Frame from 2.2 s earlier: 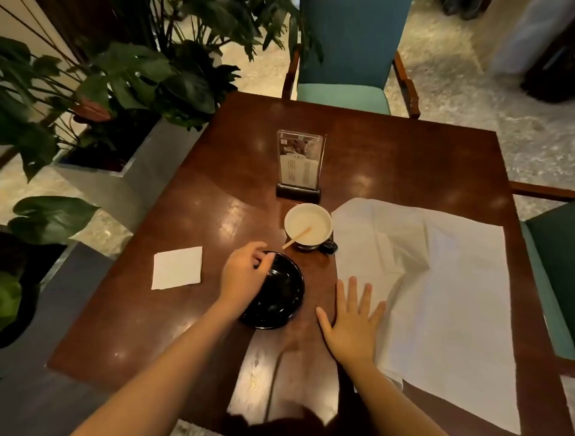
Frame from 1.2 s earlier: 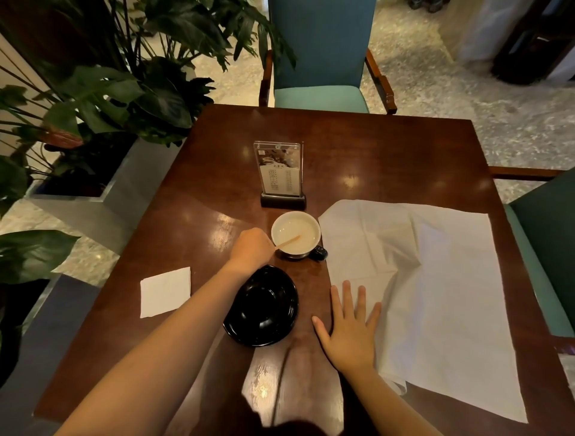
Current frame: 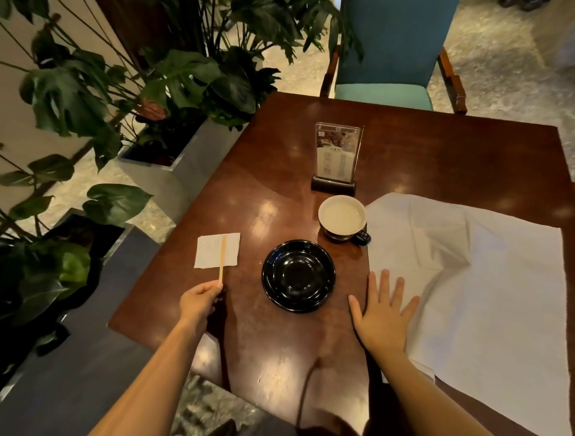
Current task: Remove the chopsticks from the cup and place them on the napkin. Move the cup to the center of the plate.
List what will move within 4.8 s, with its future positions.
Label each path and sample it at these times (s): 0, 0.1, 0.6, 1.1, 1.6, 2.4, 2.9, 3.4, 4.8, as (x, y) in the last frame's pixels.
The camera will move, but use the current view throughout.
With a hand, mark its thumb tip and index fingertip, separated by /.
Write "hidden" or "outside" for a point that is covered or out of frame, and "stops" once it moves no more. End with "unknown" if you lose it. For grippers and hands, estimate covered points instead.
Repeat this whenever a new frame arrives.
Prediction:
wooden stir stick: (222, 260) (223, 261) (217, 267) (215, 267) stops
black cup with white interior: (342, 218) (342, 218) (342, 218) (342, 218) (342, 218) (342, 218) (342, 218) (327, 239) (295, 266)
left hand: (221, 286)/(223, 284) (220, 288)/(223, 286) (217, 293)/(216, 293) (209, 290)/(210, 288) (246, 279)/(247, 275) (358, 353)/(356, 321) (358, 354)/(356, 321) (358, 351)/(355, 318) (346, 368)/(348, 334)
right hand: (353, 296)/(376, 273) (353, 296)/(376, 273) (354, 297)/(376, 274) (354, 296)/(376, 274) (352, 294)/(374, 272) (365, 251)/(375, 238) (362, 234)/(358, 236) (354, 255)/(349, 259) (322, 275)/(334, 287)

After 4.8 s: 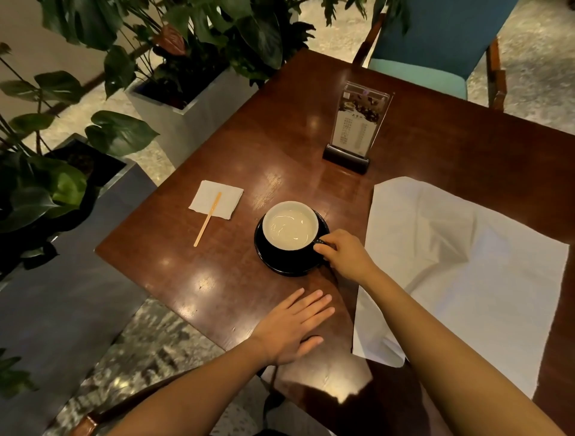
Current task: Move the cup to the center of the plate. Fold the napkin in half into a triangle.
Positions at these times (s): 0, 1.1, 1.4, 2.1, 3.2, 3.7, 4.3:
large white cloth napkin: (454, 274) (448, 286) (463, 300) (435, 298) (435, 298) (444, 281) (457, 282)
left hand: (320, 335)/(330, 305) (374, 339)/(371, 307) (366, 332)/(371, 297) (414, 293)/(416, 268) (431, 221)/(424, 204) (411, 172)/(412, 171) (446, 207)/(441, 187)
right hand: (316, 242)/(325, 257) (418, 328)/(429, 317) (473, 380)/(479, 348) (466, 302)/(468, 286) (519, 231)/(532, 219) (522, 231)/(533, 218) (463, 228)/(467, 216)

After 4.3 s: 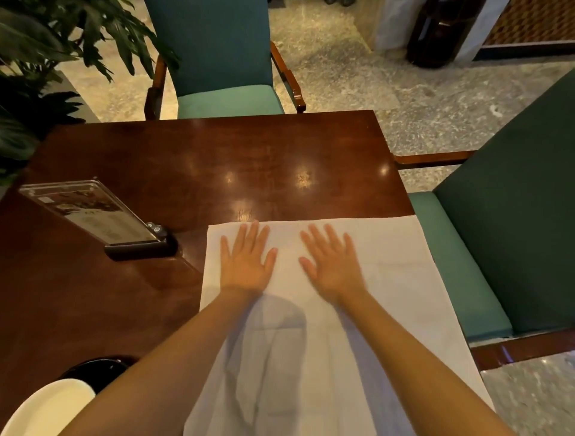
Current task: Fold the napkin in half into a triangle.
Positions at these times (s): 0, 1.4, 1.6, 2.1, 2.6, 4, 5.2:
large white cloth napkin: (328, 319) (322, 339) (319, 359) (296, 389) (293, 400) (292, 356) (291, 346)
left hand: (273, 248)/(265, 223) (269, 315)/(256, 277) (266, 322)/(253, 282) outside outside outside (291, 285)/(271, 255)
right hand: (303, 258)/(305, 238) (414, 240)/(408, 252) (365, 278)/(361, 290) outside outside (291, 402)/(293, 352) (415, 353)/(442, 326)

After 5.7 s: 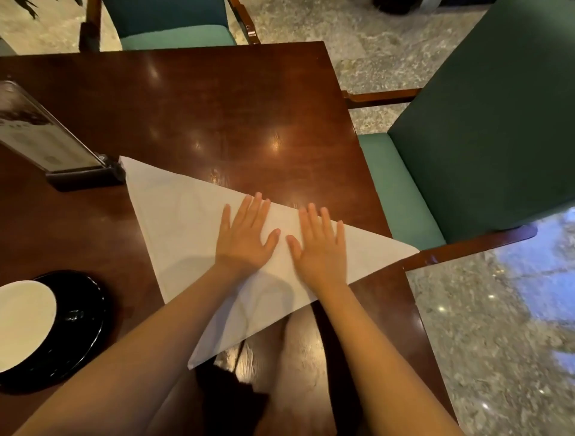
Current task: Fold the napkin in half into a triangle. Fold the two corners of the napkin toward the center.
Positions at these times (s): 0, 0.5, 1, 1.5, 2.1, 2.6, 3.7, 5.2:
large white cloth napkin: (243, 256) (240, 256) (238, 262) (219, 260) (215, 254) (210, 256) (213, 252) (236, 248)
left hand: (275, 228)/(265, 199) (276, 228)/(255, 194) (249, 216)/(253, 196) (248, 217)/(255, 196) (198, 294)/(202, 270) (185, 321)/(190, 295) (240, 316)/(223, 286) (255, 313)/(243, 285)
right hand: (293, 235)/(307, 210) (390, 248)/(394, 255) (291, 282)/(292, 287) (211, 351)/(210, 349) (202, 344)/(202, 347) (181, 364)/(189, 356) (246, 205)/(261, 179) (285, 197)/(282, 205)

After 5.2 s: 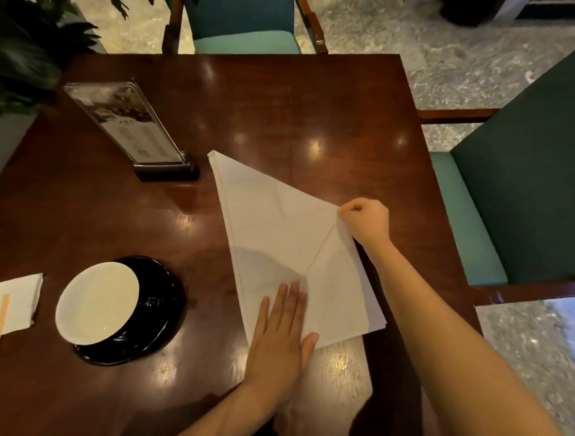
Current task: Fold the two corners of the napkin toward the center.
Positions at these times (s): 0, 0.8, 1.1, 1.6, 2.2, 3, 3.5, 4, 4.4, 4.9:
large white cloth napkin: (292, 256) (329, 254) (327, 254) (330, 263) (340, 278) (335, 276) (335, 274) stops
left hand: (313, 327)/(299, 295) (350, 193)/(347, 192) (348, 191)/(346, 193) (332, 200)/(342, 203) (337, 254)/(343, 241) (299, 211)/(297, 224) (299, 218)/(288, 220) (335, 296)/(321, 251) (292, 325)/(300, 310) (297, 329)/(303, 319)
right hand: (349, 212)/(345, 219) (378, 198)/(365, 201) (371, 201)/(363, 202) (370, 201)/(364, 206) (368, 190)/(368, 208) (372, 201)/(363, 201) (369, 198)/(363, 201) (343, 268)/(348, 243) (318, 341)/(316, 325) (316, 335)/(315, 331)

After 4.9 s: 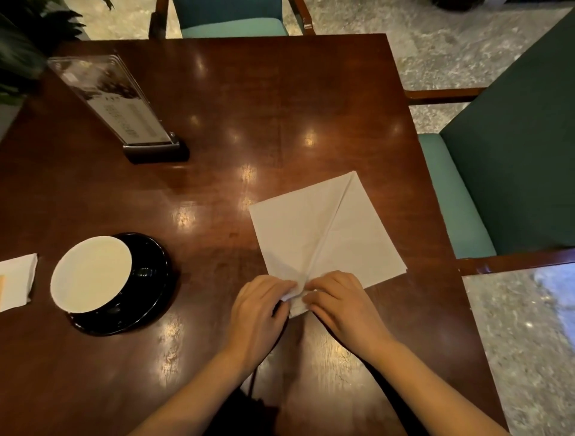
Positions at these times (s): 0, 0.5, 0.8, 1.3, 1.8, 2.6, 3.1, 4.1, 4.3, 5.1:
left hand: (288, 296)/(294, 287) (291, 304)/(297, 295) (299, 311)/(297, 308) (312, 303)/(303, 269) (309, 302)/(311, 274) (289, 264)/(283, 242) (293, 260)/(278, 243) (295, 268)/(283, 245) (296, 267)/(285, 245) (294, 268)/(287, 249)
right hand: (307, 302)/(306, 298) (312, 310)/(310, 306) (328, 288)/(317, 286) (318, 221)/(317, 193) (296, 227)/(285, 204) (324, 180)/(338, 160) (268, 184)/(266, 160) (358, 188)/(360, 167) (382, 172)/(385, 158) (376, 178)/(374, 178)

